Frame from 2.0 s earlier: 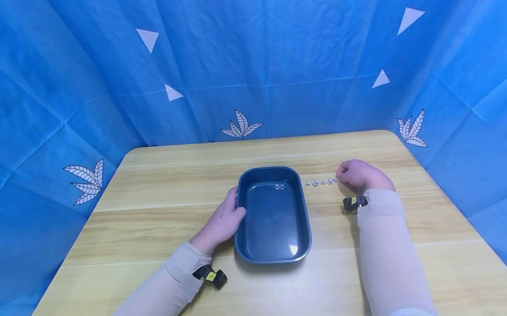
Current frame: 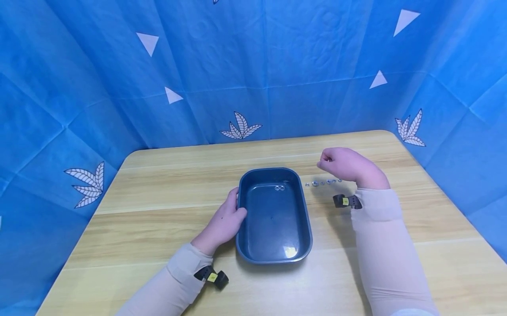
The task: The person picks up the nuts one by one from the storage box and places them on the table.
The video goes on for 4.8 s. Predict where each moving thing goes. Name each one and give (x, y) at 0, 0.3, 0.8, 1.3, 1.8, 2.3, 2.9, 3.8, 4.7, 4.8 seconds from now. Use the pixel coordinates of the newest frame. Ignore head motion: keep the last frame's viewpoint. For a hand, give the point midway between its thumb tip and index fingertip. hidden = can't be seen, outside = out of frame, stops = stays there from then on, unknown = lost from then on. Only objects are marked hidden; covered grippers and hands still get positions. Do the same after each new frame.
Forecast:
right hand: (320, 167) (315, 167) (306, 166) (295, 169) (289, 169) (281, 172) (272, 174) (262, 183) (265, 191) (266, 192)

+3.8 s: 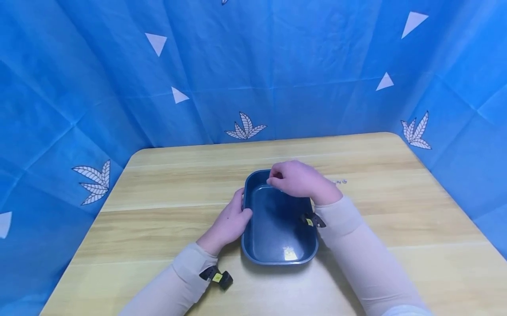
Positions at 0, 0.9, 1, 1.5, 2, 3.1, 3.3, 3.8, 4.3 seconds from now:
right hand: (267, 183) (270, 192) (271, 193) (273, 197) (276, 197) (279, 198) stops

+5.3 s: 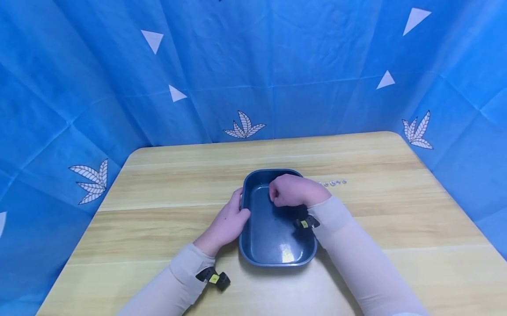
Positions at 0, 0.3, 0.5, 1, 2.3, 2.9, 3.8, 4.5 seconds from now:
small silver nut: hidden hidden hidden hidden hidden hidden (291, 186) (307, 182)
right hand: (273, 202) (272, 200) (271, 199) (269, 198) (272, 192) (278, 187) (291, 183) (308, 180)

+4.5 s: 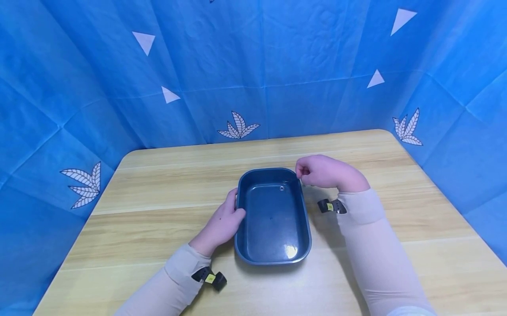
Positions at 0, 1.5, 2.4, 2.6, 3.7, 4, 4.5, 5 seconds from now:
small silver nut: (301, 180) hidden hidden hidden (308, 196) stops
right hand: (302, 178) (306, 191) (306, 194) (305, 193) (296, 169) (294, 167) (291, 167) (283, 169)

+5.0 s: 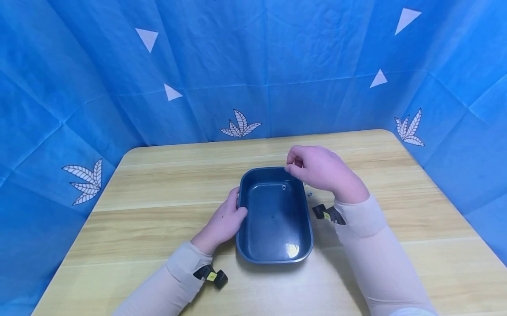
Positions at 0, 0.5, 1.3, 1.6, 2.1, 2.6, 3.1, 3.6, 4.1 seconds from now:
right hand: (286, 168) (262, 175) (271, 188) (277, 190) (274, 192) (274, 193) (275, 192) (274, 195) (275, 199)

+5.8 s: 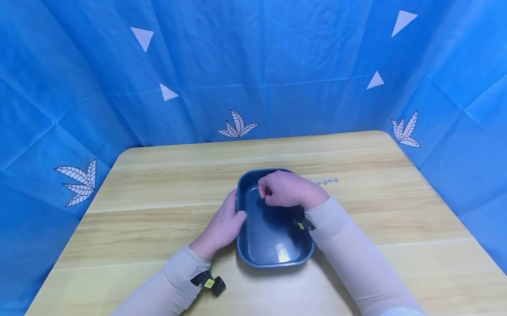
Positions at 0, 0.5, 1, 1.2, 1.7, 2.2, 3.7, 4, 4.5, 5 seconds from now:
right hand: (265, 198) (266, 196) (272, 190) (277, 187) (285, 183) (293, 180) (312, 178) (315, 179) (312, 181) (314, 185)

